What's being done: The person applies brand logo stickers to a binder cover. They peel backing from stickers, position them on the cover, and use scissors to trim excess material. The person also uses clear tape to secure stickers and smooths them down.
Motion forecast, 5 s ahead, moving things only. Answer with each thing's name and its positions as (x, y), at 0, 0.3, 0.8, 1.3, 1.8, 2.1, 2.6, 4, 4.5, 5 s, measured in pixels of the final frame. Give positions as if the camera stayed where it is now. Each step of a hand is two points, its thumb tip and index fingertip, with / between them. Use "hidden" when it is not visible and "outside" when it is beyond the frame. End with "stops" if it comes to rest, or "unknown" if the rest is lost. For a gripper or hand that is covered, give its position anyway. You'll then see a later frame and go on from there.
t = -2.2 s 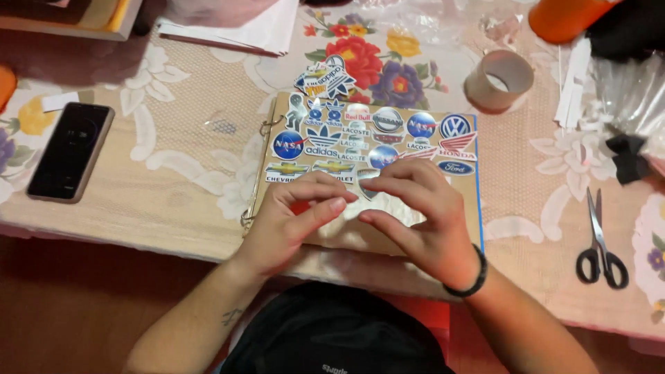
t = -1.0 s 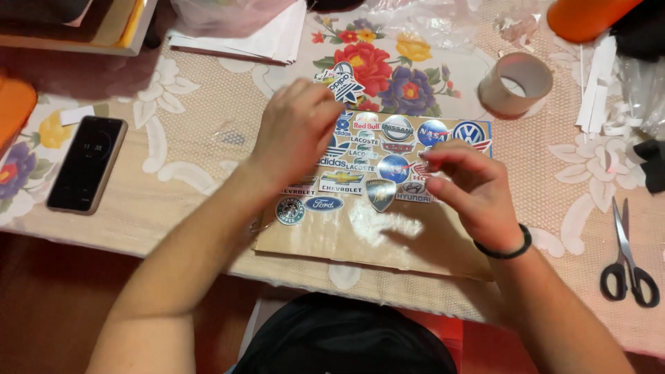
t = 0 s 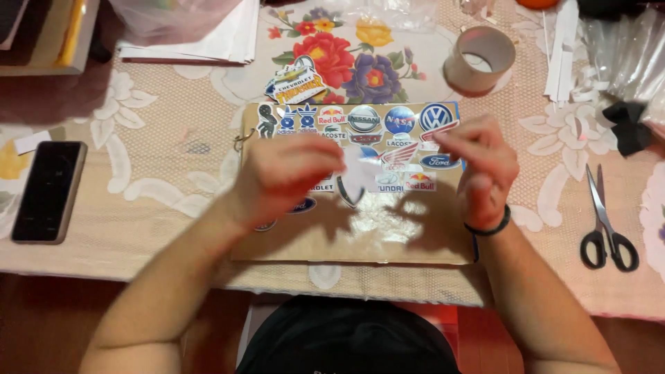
Adidas logo sticker: (357, 172) (360, 236) (354, 218) (338, 234) (238, 243) (234, 246) (252, 244) (256, 245) (253, 242) (261, 237)
left hand: (331, 163)/(347, 173) (337, 259)/(351, 239) (354, 259)/(357, 247) (344, 250)/(346, 237) (248, 232)/(243, 223) (259, 251)/(251, 246) (269, 273)/(259, 258) (288, 287)/(272, 252) (303, 299)/(278, 245) (308, 300)/(282, 244)
right hand: (488, 190)/(436, 135) (381, 290)/(373, 238) (376, 304)/(375, 225) (372, 285)/(358, 228) (289, 242)/(274, 183) (266, 225)/(268, 218) (278, 226)/(276, 207) (275, 228)/(278, 204) (277, 196)/(274, 193) (272, 198)/(276, 197)

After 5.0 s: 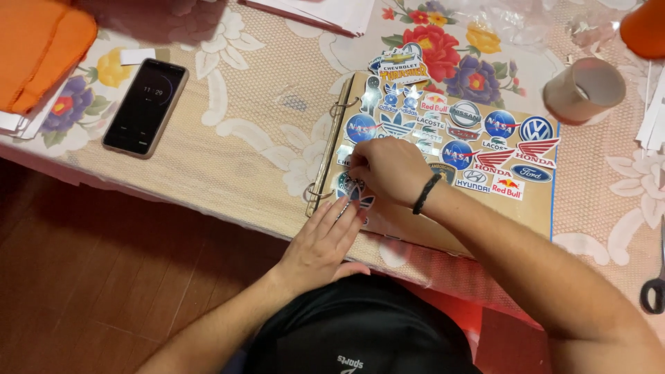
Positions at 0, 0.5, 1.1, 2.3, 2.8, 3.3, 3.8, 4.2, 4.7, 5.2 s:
roll of clear tape: (584, 89) (584, 89) (584, 89) (584, 89) (584, 89) (592, 91) (607, 88) (605, 89) (614, 81) (608, 97)
left hand: (373, 275)/(362, 217) (373, 277)/(363, 218) (379, 281)/(367, 214) (408, 235)/(399, 161) (456, 188)/(474, 110) (520, 75)/(535, 58) (575, 73)/(591, 67) (573, 70)/(572, 73) (583, 83)/(577, 87) (578, 85)/(564, 77)
right hand: (357, 171)/(358, 171) (356, 168)/(360, 167) (363, 168)/(364, 143) unknown

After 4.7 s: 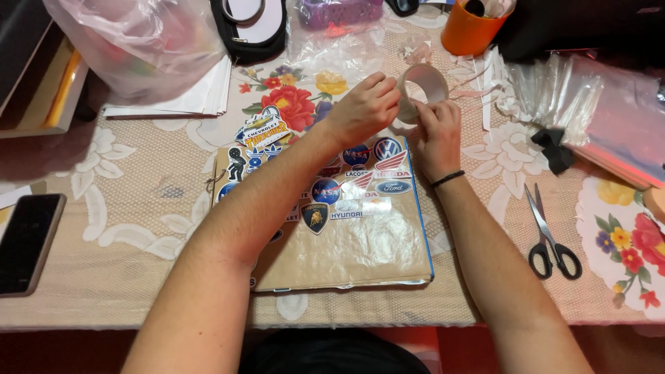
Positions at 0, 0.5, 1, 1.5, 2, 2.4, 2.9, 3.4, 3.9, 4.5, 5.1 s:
roll of clear tape: (422, 91) (433, 101) stops
black-handled scissors: (544, 233) (544, 233) (544, 233) (544, 233) (544, 233) (544, 233) (544, 233) (535, 225) (551, 236) (311, 348) (295, 318)
piece of clear tape: hidden (351, 112) (275, 243) (244, 289) (280, 307) (276, 299) (258, 262) (252, 252) (234, 247) (275, 260) (259, 253)
left hand: (399, 101)/(397, 105) (354, 117)/(348, 111) (264, 236)/(268, 233) (229, 280)/(234, 284) (233, 319)/(235, 321) (236, 310)/(238, 312) (246, 265)/(244, 271) (239, 255)/(241, 257) (224, 251)/(225, 254) (256, 263)/(253, 268) (243, 262)/(241, 267)
right hand: (421, 120)/(413, 104) (425, 119)/(429, 98) (525, 193)/(544, 179) (562, 223)/(570, 212) (323, 291)/(315, 288) (303, 285)/(307, 293) (356, 246)/(359, 222) (532, 247)/(538, 234) (550, 264)/(564, 253) outside/(320, 364) (283, 345)/(301, 325)

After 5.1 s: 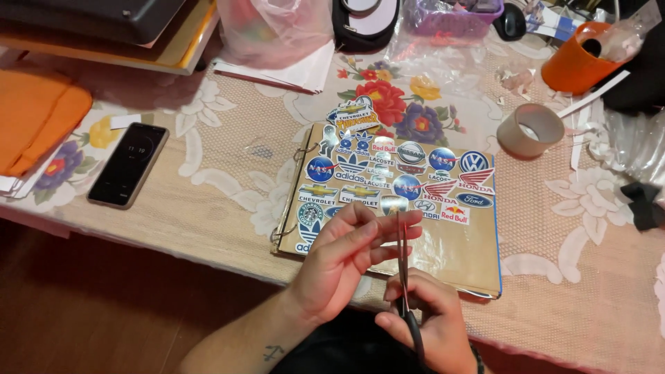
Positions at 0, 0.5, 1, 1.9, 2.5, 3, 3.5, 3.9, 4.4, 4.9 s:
black-handled scissors: (404, 291) (401, 285) (398, 294) (561, 233) stops
piece of clear tape: (393, 222) (391, 222) (412, 206) (443, 231) (437, 231) (433, 231) (421, 237) (419, 238) (426, 244) (432, 248)
left hand: (376, 226)/(370, 230) (376, 226)/(372, 230) (358, 247)/(371, 205) (380, 280)/(393, 186) (372, 279)/(391, 189) (378, 278)/(389, 187) (367, 256)/(372, 248) (388, 342)/(401, 353) (415, 265)/(435, 370) (421, 298)/(427, 296)
right hand: (375, 315)/(390, 302) (371, 306)/(388, 295) (376, 329)/(388, 309) (476, 237)/(476, 228) (437, 237)/(439, 224) (438, 231)/(442, 227) (430, 242)/(427, 241) (431, 238)/(423, 247) (435, 243)/(430, 256) (441, 250)/(437, 253)

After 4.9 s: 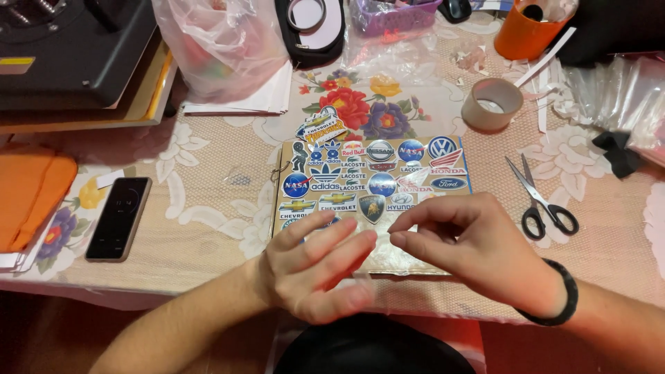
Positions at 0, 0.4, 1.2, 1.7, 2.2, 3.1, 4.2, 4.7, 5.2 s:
black-handled scissors: (537, 197) (537, 197) (537, 197) (537, 197) (537, 197) (537, 197) (534, 197) (517, 219) (406, 287)
piece of clear tape: (387, 237) (380, 248) (377, 257) (380, 261) (384, 255) (385, 240) (364, 219) (369, 224) (372, 229)
left hand: (376, 287)/(365, 284) (372, 239)/(336, 183) (369, 259)/(366, 172) (373, 268)/(341, 182) (373, 268)/(333, 183) (371, 244)/(323, 153) (354, 221)/(331, 172) (359, 233)/(318, 164) (361, 238)/(321, 171)
right hand: (393, 237)/(392, 241) (388, 255)/(395, 245) (406, 262)/(391, 254) (391, 258)/(394, 256) (390, 257)/(395, 255) (390, 241)/(398, 248) (550, 224)/(555, 202) (492, 255)/(500, 223) (375, 315)/(388, 291)

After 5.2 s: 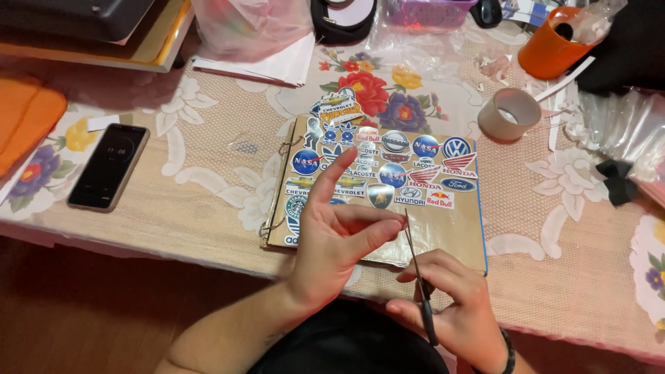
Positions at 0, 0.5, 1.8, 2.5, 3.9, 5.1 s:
black-handled scissors: (420, 283) (419, 277) (558, 195) (492, 184) (479, 203) (437, 298)
left hand: (397, 226)/(356, 152) (395, 222)/(356, 150) (398, 262)/(411, 206) (396, 256)/(411, 216) (401, 237)/(403, 233) (397, 237)/(399, 229)
right hand: (389, 306)/(403, 284) (388, 296)/(406, 283) (468, 239)/(495, 237) (438, 220)/(465, 224) (422, 236)/(448, 229) (420, 260)/(420, 264)

